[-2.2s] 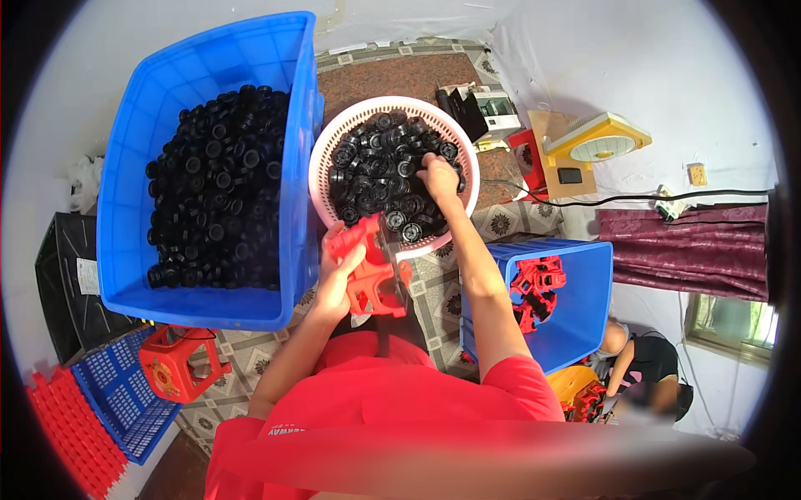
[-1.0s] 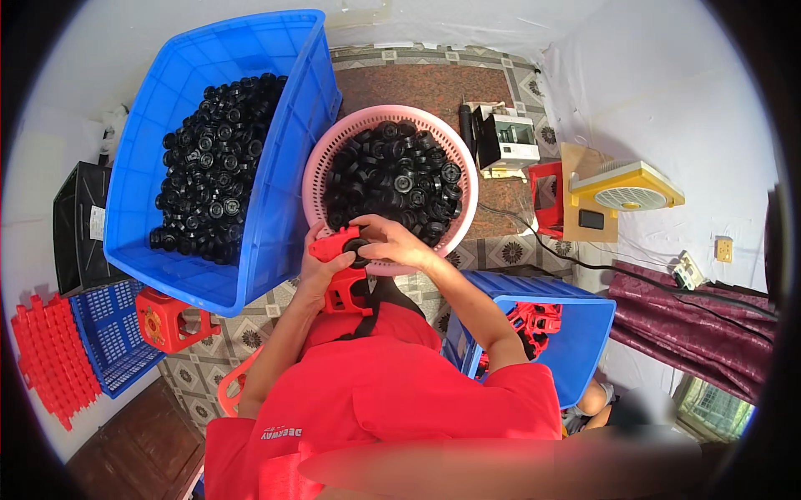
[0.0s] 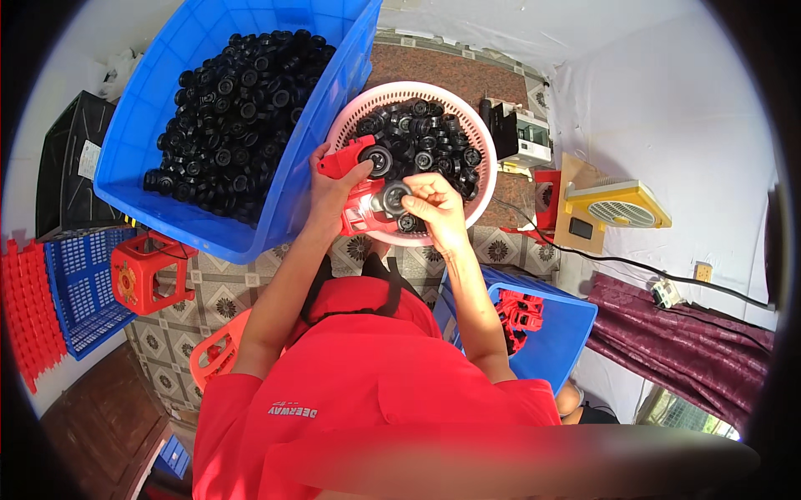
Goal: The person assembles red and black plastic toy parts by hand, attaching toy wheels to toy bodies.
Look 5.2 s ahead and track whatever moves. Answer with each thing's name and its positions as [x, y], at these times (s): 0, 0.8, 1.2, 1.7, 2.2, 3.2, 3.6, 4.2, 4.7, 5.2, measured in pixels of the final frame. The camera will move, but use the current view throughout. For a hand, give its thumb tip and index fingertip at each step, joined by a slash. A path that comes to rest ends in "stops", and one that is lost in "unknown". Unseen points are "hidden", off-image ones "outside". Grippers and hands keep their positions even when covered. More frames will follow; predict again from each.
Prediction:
red and black toy car body: [358, 187] [365, 198] [341, 259] [356, 215] [372, 217] [365, 201] [373, 193] [376, 176] [114, 191] hidden
black toy wheel: [374, 161] [388, 175] [384, 184] [378, 195] hidden hidden hidden hidden hidden hidden
black toy wheel: [396, 197] [391, 223] [390, 228] [388, 234] hidden hidden hidden hidden hidden hidden
black toy wheel: hidden hidden hidden [429, 160] [396, 199] [373, 175] [389, 170] [397, 148] [99, 159] hidden
black toy wheel: hidden hidden hidden hidden hidden hidden [405, 212] [409, 201] [144, 163] hidden
left hand: [369, 166]/[333, 145] [391, 227]/[351, 172] [320, 212]/[366, 208] [343, 196]/[346, 173] [383, 205]/[366, 177] [374, 182]/[359, 165] [388, 177]/[352, 155] [389, 190]/[335, 137] [132, 188]/[107, 185] [67, 142]/[73, 125]
right hand: [406, 199]/[407, 181] [395, 226]/[396, 186] [381, 283]/[353, 250] [426, 163]/[430, 152] [399, 201]/[406, 186] [470, 159]/[468, 146] [413, 210]/[410, 191] [411, 203]/[418, 148] [333, 162]/[322, 122] [387, 231]/[389, 219]

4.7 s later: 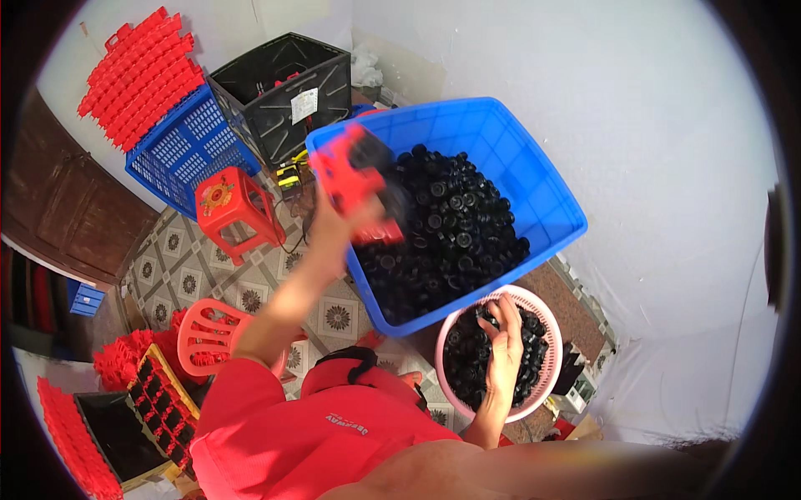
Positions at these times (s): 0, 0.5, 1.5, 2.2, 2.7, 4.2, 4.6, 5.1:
red and black toy car body: hidden hidden [431, 490] [445, 427] [468, 381] [452, 369] [471, 341] [479, 344]
black toy wheel: hidden hidden hidden hidden hidden [470, 366] [490, 333] [501, 338]
black toy wheel: hidden hidden hidden hidden hidden hidden [512, 355] [485, 369]
left hand: [379, 207]/[346, 167] [339, 89]/[348, 82] [445, 470]/[450, 464] [452, 431]/[469, 406] [480, 369]/[480, 342] [470, 370]/[464, 337] [490, 337]/[476, 313] [497, 343]/[485, 311]
right hand: [502, 333]/[504, 299] [462, 386]/[467, 379] [426, 490]/[430, 498] [522, 401]/[526, 399] [514, 380]/[520, 381] [517, 354]/[516, 357] [515, 355]/[515, 356] [489, 371]/[496, 367]

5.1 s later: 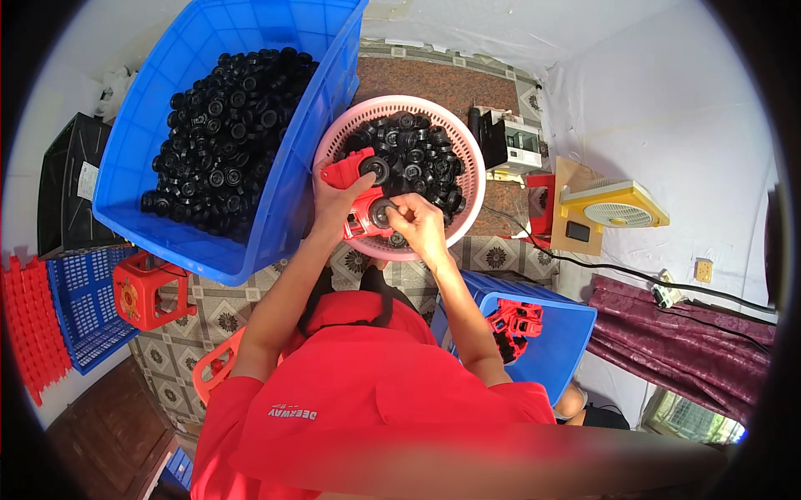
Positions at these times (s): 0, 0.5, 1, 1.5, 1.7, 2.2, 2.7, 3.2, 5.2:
red and black toy car body: [358, 194] [361, 195] [364, 215] [362, 228] [335, 290] [355, 238] [361, 228] [350, 253] [32, 213]
black toy wheel: [374, 170] [381, 172] [380, 187] [378, 199] [378, 204] [376, 217] hidden hidden hidden
black toy wheel: [383, 212] [384, 216] [387, 230] [386, 240] [386, 244] [385, 255] hidden hidden hidden
black toy wheel: hidden hidden hidden hidden hidden [414, 183] [381, 207] [369, 239] hidden
left hand: [371, 180]/[337, 160] [378, 179]/[342, 155] [382, 233]/[357, 190] [282, 224]/[320, 186] [341, 244]/[359, 235] [353, 215]/[343, 202] [371, 213]/[346, 193] [361, 244]/[342, 218] [38, 195]/[47, 198]
right hand: [389, 212]/[393, 201] [391, 214]/[397, 206] [391, 226]/[387, 201] [388, 272]/[383, 217] [375, 285]/[344, 259] [407, 197]/[418, 182] [392, 213]/[392, 195] [375, 239]/[372, 203] [345, 251]/[344, 233]

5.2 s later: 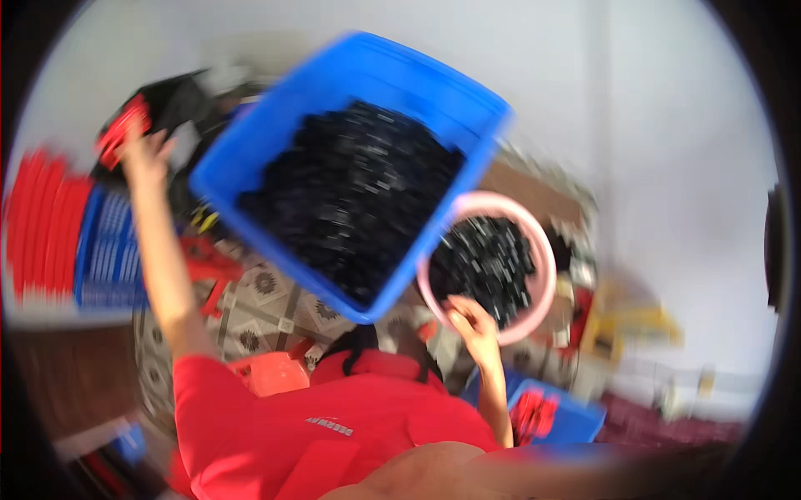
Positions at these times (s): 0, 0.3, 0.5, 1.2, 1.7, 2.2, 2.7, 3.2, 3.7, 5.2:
red and black toy car body: hidden hidden hidden [548, 430] [548, 430] [535, 420] [600, 431] [488, 367] [455, 304] [475, 285]
black toy wheel: hidden hidden hidden hidden hidden hidden hidden hidden [478, 306] [463, 263]
left hand: [143, 120]/[144, 131] [339, 275]/[345, 240] [461, 379]/[472, 363] [465, 410]/[468, 401] [484, 405]/[494, 394] [445, 406]/[450, 394] [512, 431]/[536, 408] [456, 344]/[450, 319] [445, 296]/[432, 271] [464, 267]/[447, 250]
right hand: [453, 315]/[453, 300] [511, 363]/[504, 363] [519, 415]/[514, 415] [484, 436]/[490, 441] [493, 444]/[502, 445] [488, 406]/[505, 402] [532, 422]/[532, 423] [514, 311]/[517, 303] [483, 304]/[489, 291] [504, 263]/[505, 255]

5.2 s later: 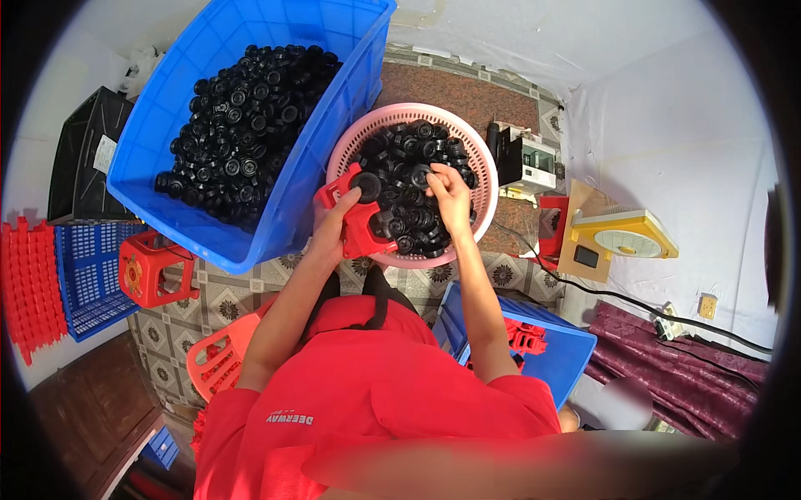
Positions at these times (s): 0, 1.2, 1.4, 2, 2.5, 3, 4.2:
red and black toy car body: [357, 212] [369, 226] [375, 248] [365, 227] [368, 220] [376, 237] [371, 191]
black toy wheel: [364, 187] [387, 204] [389, 208] [394, 220] [401, 201] hidden hidden
black toy wheel: [422, 176] [389, 248] [399, 274] [399, 256] [399, 242] hidden hidden
black toy wheel: hidden hidden hidden hidden [444, 152] [402, 225] [387, 169]
left hand: [360, 192]/[347, 177] [380, 257]/[362, 195] [316, 213]/[354, 196] [322, 267]/[346, 192] [375, 237]/[363, 183] [388, 247]/[369, 186] [385, 177]/[354, 154]
right hand: [427, 180]/[429, 171] [392, 249]/[396, 218] [393, 284]/[395, 235] [414, 153]/[410, 133] [441, 159]/[449, 154] [406, 222]/[414, 191] [414, 211]/[414, 193]

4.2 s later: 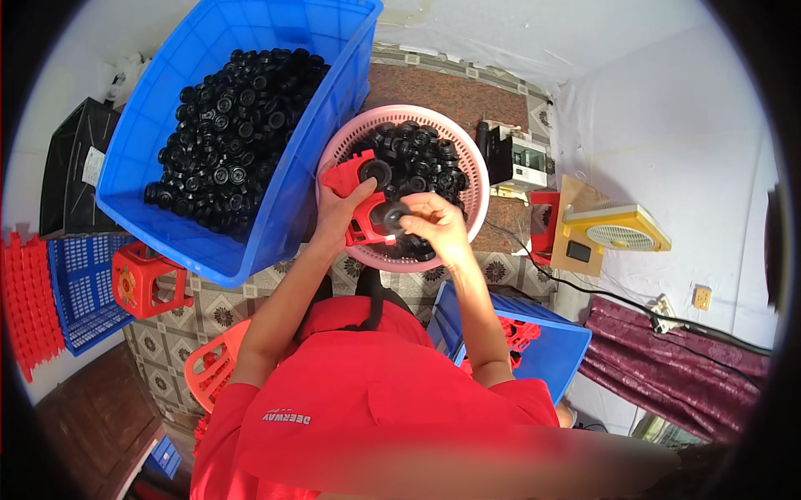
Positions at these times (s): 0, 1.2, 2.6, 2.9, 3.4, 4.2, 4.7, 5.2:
red and black toy car body: [359, 200] [50, 181] hidden hidden hidden hidden hidden hidden
red and black toy car body: hidden hidden [482, 368] [502, 359] [371, 277] [357, 250] [370, 250] [363, 261]
black toy wheel: hidden hidden hidden hidden hidden [379, 231] [393, 233] [379, 249]
left hand: [373, 183]/[341, 160] [48, 175]/[45, 191] [434, 361]/[438, 347] [467, 366]/[477, 334] [350, 258]/[361, 240] [361, 230]/[337, 206] [386, 243]/[342, 203] [377, 254]/[346, 216]
right hand: [403, 217]/[403, 199] [331, 230]/[335, 195] [470, 371]/[484, 378] [486, 369]/[502, 377] [438, 267]/[441, 260] [385, 232]/[388, 220] [396, 235]/[401, 225] [383, 244]/[378, 215]

